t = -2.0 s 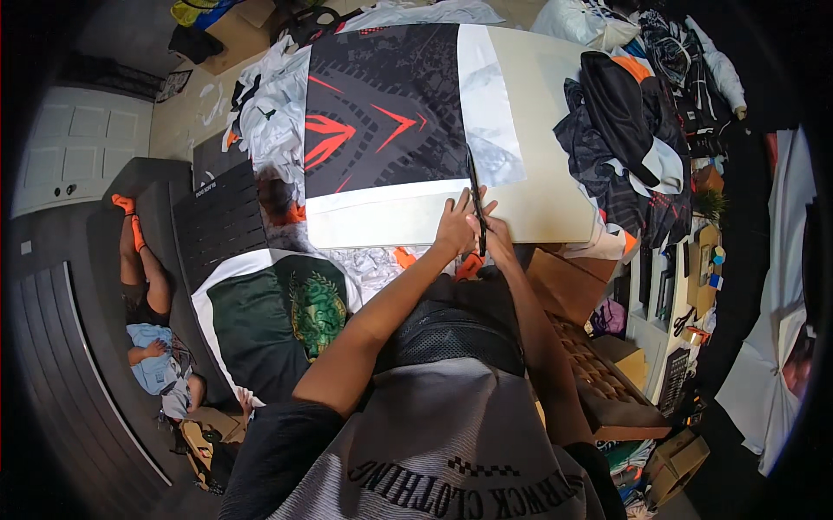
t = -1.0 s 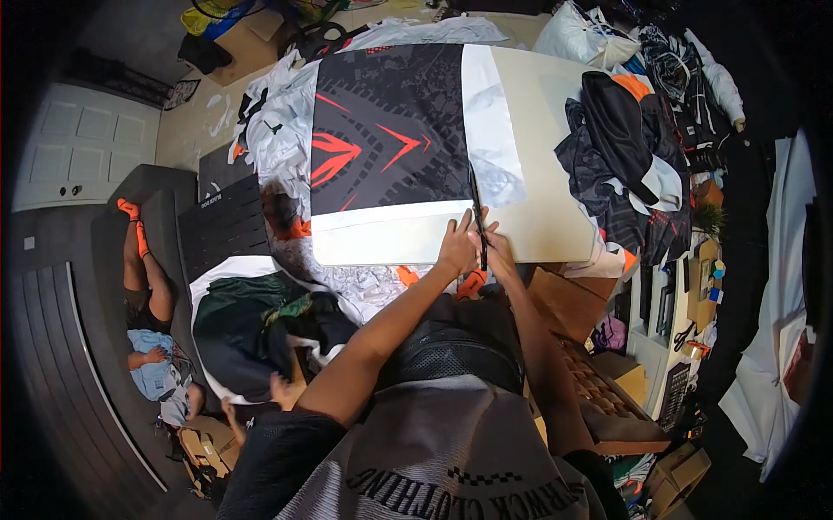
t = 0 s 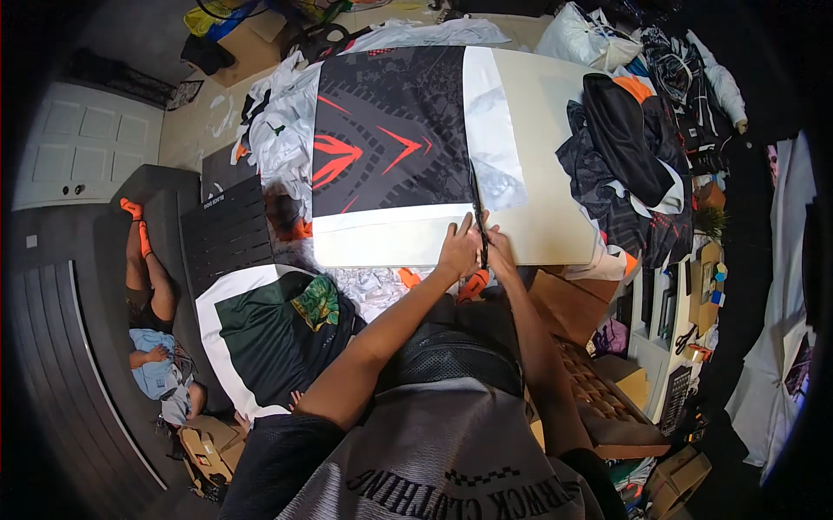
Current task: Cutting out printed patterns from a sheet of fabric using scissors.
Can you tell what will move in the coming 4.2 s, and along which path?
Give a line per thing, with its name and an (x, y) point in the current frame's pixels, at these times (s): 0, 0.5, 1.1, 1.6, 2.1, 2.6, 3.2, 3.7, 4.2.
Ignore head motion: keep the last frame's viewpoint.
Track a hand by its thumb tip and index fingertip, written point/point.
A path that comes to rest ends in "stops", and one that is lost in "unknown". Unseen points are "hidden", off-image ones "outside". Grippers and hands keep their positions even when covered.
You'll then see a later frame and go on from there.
black tailoring scissors: (479, 216) (478, 215) (478, 216) (487, 234) (507, 203) (507, 210) stops
left hand: (480, 253)/(495, 225) (479, 254)/(495, 225) (480, 250)/(481, 228) (482, 254)/(495, 223) (461, 232)/(472, 208) (366, 228)/(364, 209) (366, 233)/(361, 211) (366, 241)/(360, 218) (389, 302)/(371, 286)
right hand: (474, 233)/(476, 247) (474, 234)/(477, 250) (471, 230)/(475, 245) (491, 256)/(491, 274) (498, 230)/(513, 237) (507, 238)/(520, 227) (460, 205)/(464, 181) (475, 201)/(471, 183) (493, 184)/(485, 166)

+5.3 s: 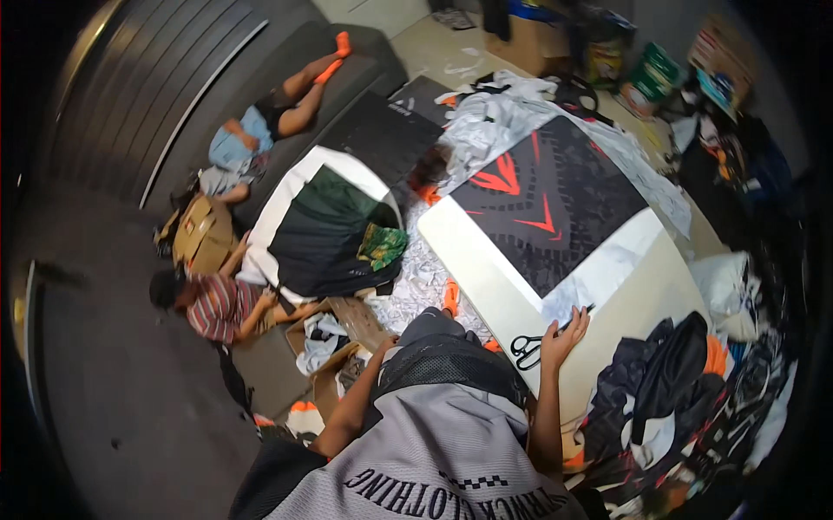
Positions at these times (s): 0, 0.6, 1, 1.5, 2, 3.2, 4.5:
black tailoring scissors: (547, 338) (557, 336) (560, 340) (582, 317) (570, 339) (572, 323) (571, 327)
black and red printed fabric sheet: (553, 211) (553, 211) (560, 213) (562, 214) (553, 224) (550, 229) (548, 228)
left hand: (403, 353)/(402, 351) (445, 283)/(440, 287) (489, 250)/(502, 235) (477, 237)/(486, 220) (462, 244)/(463, 242) (475, 282)/(491, 266) (470, 283)/(487, 269)
right hand: (556, 324)/(573, 308) (547, 342)/(559, 349) (549, 343)/(556, 353) (575, 320)/(579, 326) (563, 344)/(564, 352) (566, 322)/(572, 325) (546, 340)/(549, 338)

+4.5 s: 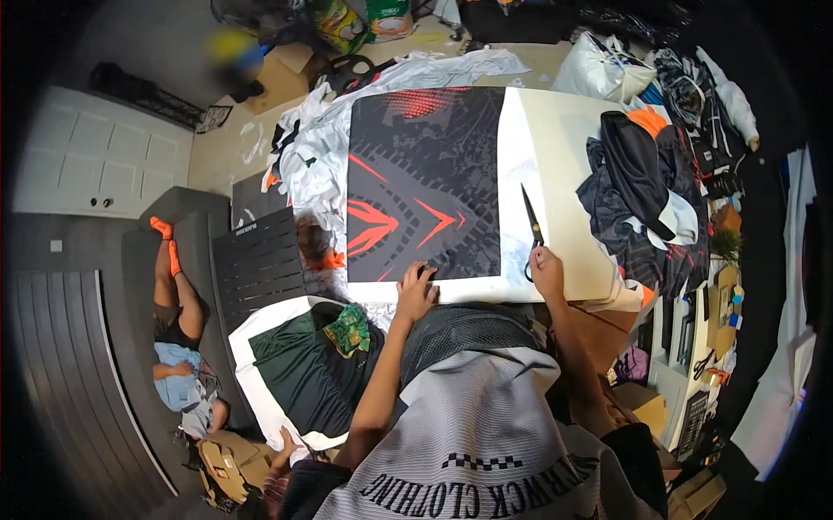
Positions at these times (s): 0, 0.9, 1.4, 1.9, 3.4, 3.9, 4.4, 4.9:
left hand: (436, 291)/(435, 269) (424, 307)/(420, 287) (406, 291)/(401, 271) (374, 268)/(371, 249) (467, 385)/(465, 382) (437, 374)/(436, 367) (401, 334)/(405, 333) (408, 354)/(411, 355)
right hand: (531, 261)/(531, 257) (487, 256)/(485, 229) (501, 265)/(500, 252) (504, 291)/(504, 279) (534, 228)/(532, 210) (543, 262)/(545, 248) (535, 266)/(544, 254) (533, 264)/(542, 253)

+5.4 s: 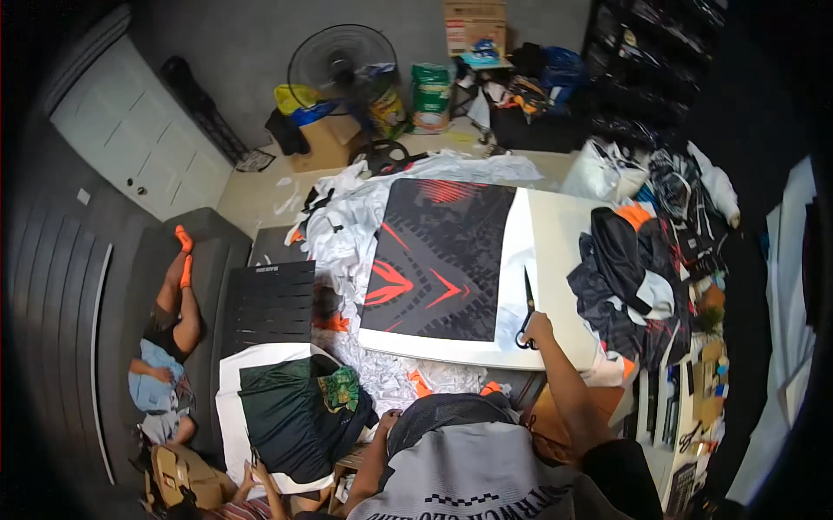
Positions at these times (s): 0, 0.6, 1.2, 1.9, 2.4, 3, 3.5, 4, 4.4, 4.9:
black tailoring scissors: (530, 307) (530, 306) (534, 305) (532, 305) (535, 311) (500, 348) (497, 355) (496, 352) (499, 354) (497, 343)
left hand: (401, 416)/(404, 417) (402, 416)/(406, 419) (378, 383)/(384, 386) (453, 334)/(457, 323) (487, 358)/(496, 340) (491, 369)/(497, 347) (490, 374)/(493, 354) stops
right hand: (523, 341)/(533, 329) (525, 340)/(535, 332) (529, 338)/(541, 327) (525, 342)/(538, 330) (522, 342)/(532, 340) (496, 376)/(492, 379) (496, 373)/(489, 384) (495, 365)/(490, 380) (497, 368)/(494, 384) (492, 356)/(490, 372)

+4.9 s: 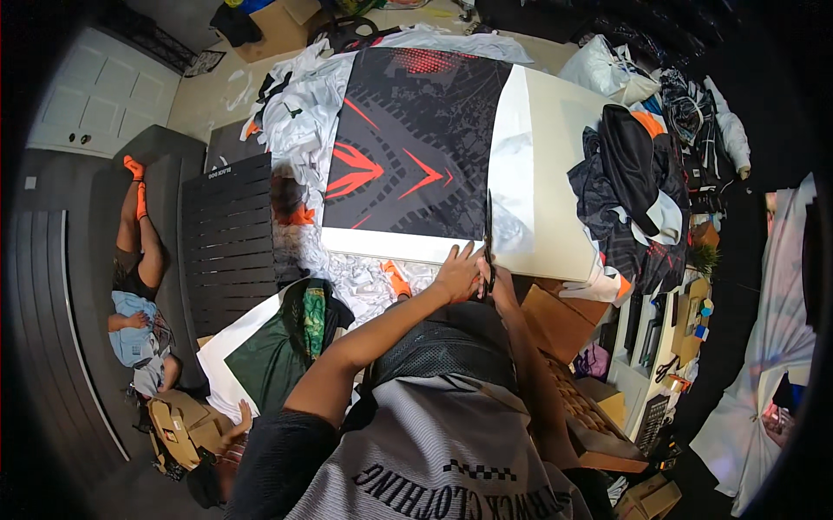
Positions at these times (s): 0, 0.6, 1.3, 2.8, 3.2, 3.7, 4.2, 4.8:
left hand: (478, 279)/(483, 259) (475, 282)/(476, 265) (474, 285)/(474, 266) (473, 285)/(469, 272) (471, 285)/(470, 271) (469, 239)/(476, 231) (469, 197)/(490, 180) unknown
right hand: (482, 260)/(480, 277) (480, 253)/(478, 269) (478, 252)/(476, 269) (477, 247)/(474, 265) (478, 249)/(474, 266) (476, 267)/(475, 282) (465, 265)/(467, 281) (464, 256)/(468, 275)

